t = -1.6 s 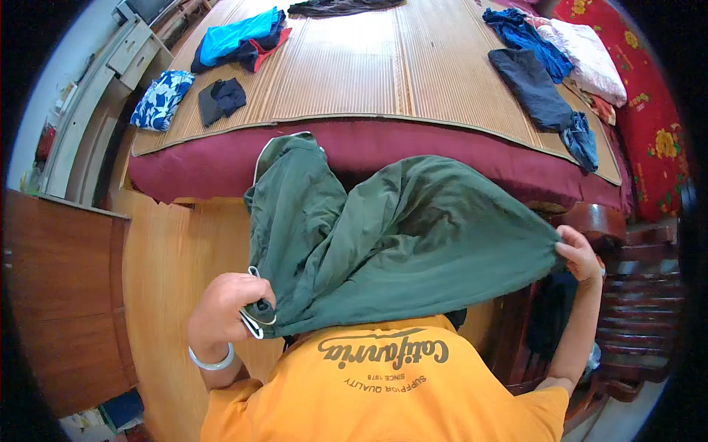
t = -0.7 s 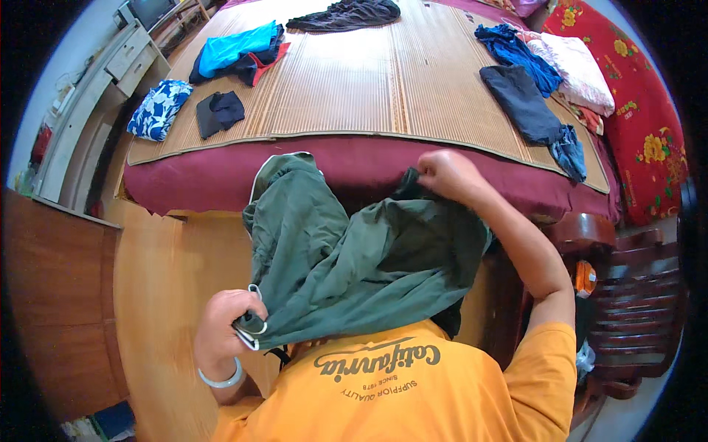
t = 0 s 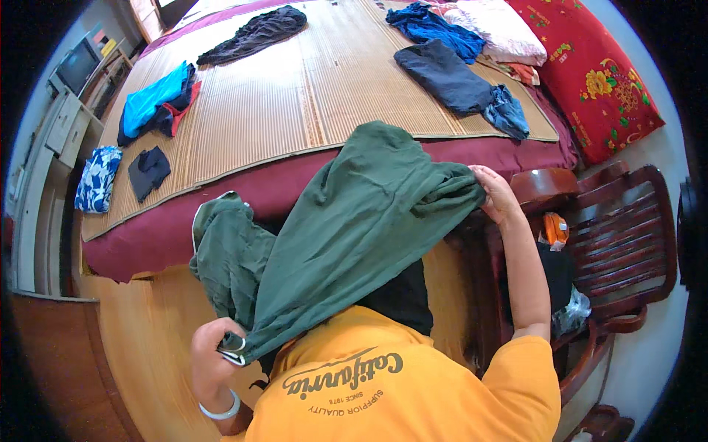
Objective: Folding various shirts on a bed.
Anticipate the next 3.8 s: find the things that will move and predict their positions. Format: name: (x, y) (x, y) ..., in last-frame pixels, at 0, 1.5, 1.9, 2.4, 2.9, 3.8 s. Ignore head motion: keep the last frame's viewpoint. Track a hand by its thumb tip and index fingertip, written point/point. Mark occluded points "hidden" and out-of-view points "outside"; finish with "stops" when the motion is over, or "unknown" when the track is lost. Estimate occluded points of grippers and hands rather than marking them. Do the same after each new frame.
green polo shirt with white trim: (337, 238) (334, 224) (330, 226) (329, 225) (296, 214) (282, 217)
left hand: (248, 348)/(236, 341) (223, 334)/(207, 329) (215, 331)/(200, 325) (216, 331)/(200, 327) (104, 274)/(84, 269) (79, 215)/(67, 190)
right hand: (475, 168)/(467, 167) (406, 170)/(413, 174) (405, 170)/(416, 174) (397, 167)/(405, 167) (473, 69)/(470, 75) (513, 144)/(512, 123)

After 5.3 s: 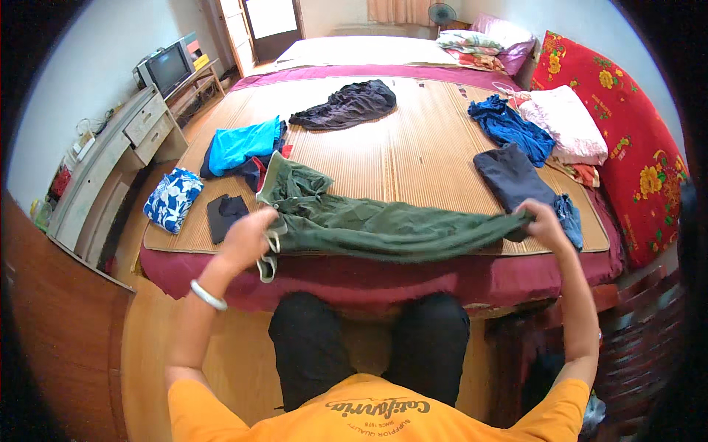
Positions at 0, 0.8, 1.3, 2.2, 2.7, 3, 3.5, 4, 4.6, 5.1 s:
green polo shirt with white trim: (382, 227) (369, 76) (396, 228) (372, 247) (370, 243) (371, 245) (370, 244) (370, 243) (370, 240) (375, 246)
left hand: (267, 235)/(274, 219) (251, 86)/(262, 71) (287, 271)/(298, 264) (337, 183)/(332, 162) (280, 171)/(270, 167) (272, 227)/(282, 198) (300, 184)/(296, 168) (276, 174)/(264, 177) (295, 194)/(285, 184) (334, 193)/(338, 174)
right hand: (526, 227)/(518, 217) (526, 119)/(523, 109) (521, 262)/(517, 250) (476, 208)/(483, 197) (483, 213)/(488, 210) (484, 213)/(489, 211) (485, 212)/(489, 212) stops

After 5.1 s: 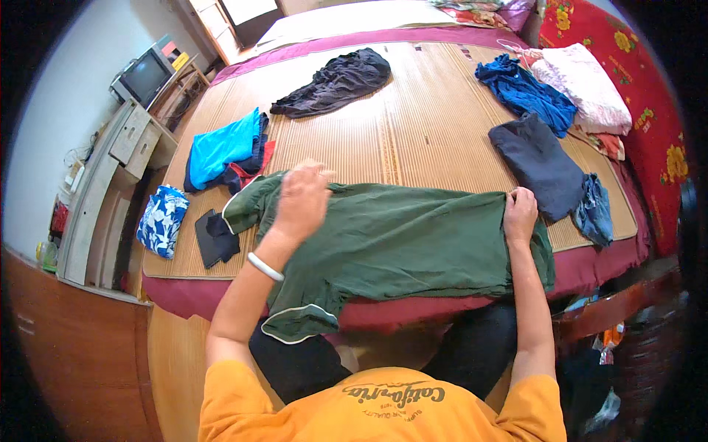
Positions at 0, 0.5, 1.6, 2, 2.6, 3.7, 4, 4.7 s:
green polo shirt with white trim: (382, 241) (396, 235) (402, 237) (403, 233) (405, 235) (402, 232) (400, 227) (405, 231)
left hand: (325, 193)/(327, 171) (334, 186)/(327, 177) (364, 213)/(348, 181) unknown
right hand: (510, 194)/(515, 195) (514, 193)/(518, 187) (530, 199)/(537, 201) (549, 203)/(549, 206) (540, 196)/(548, 182) (508, 188)/(516, 189) (517, 166)/(522, 169) (521, 219)/(524, 217)

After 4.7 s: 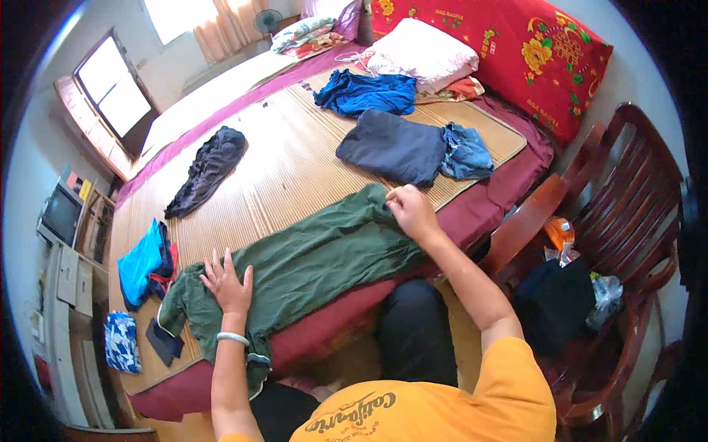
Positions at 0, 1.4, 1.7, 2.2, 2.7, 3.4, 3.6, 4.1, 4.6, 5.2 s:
green polo shirt with white trim: (297, 267) (294, 267) (292, 266) (339, 237) (326, 240) (306, 259) (301, 262) (289, 270) (299, 262) (297, 268)
left hand: (251, 266)/(227, 249) (358, 213)/(361, 204) (362, 196)/(370, 195) (366, 157)/(364, 143) (397, 170)/(403, 151) (378, 279)/(374, 250) (374, 276)/(380, 262) (375, 277)/(377, 260) (252, 288)/(229, 265) unknown
right hand: (390, 204)/(393, 201) (407, 234)/(417, 213) (411, 235)/(413, 232) (450, 236)/(454, 232) (356, 223)/(347, 211) (446, 184)/(443, 180) (401, 172)/(401, 168) (358, 183)/(357, 173) (403, 206)/(414, 183) (371, 249)/(371, 217)

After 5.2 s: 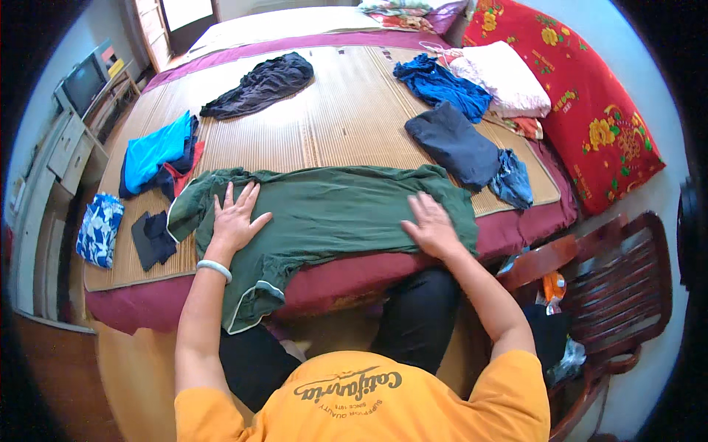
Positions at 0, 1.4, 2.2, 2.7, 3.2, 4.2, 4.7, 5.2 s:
green polo shirt with white trim: (321, 215) (311, 215) (302, 217) (280, 226) (287, 226) (293, 219) (287, 218) (297, 222)
right hand: (401, 225)/(411, 197) (382, 199)/(395, 175) (325, 187)/(328, 162) (277, 229)/(260, 209) (266, 201)/(253, 190) (234, 198)/(230, 172) (239, 233)/(227, 210) (237, 210)/(233, 182)

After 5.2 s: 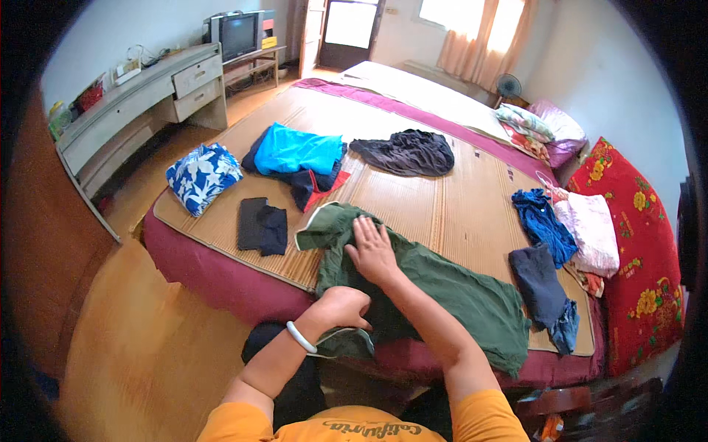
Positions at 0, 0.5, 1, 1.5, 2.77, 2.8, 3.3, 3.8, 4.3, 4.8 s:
green polo shirt with white trim: (400, 290) (402, 285) (405, 290) (406, 286) (415, 288) (419, 288) (414, 287) (403, 286) (402, 282) (396, 279)
left hand: (366, 329)/(356, 314) (366, 324)/(352, 310) (406, 278)/(405, 245) (395, 261)/(397, 235) (393, 259)/(394, 233) (393, 259)/(394, 233) (395, 257)/(396, 232) (385, 267)/(392, 242) (378, 249)/(376, 220) (356, 253)/(354, 225)
right hand: (351, 248)/(360, 222) (452, 285)/(467, 269) (453, 286)/(465, 272) (434, 275)/(447, 258) (442, 285)/(459, 268) (452, 287)/(468, 272) (462, 290)/(480, 276) (469, 301)/(484, 286) (473, 300)/(485, 286) (476, 299)/(487, 285)

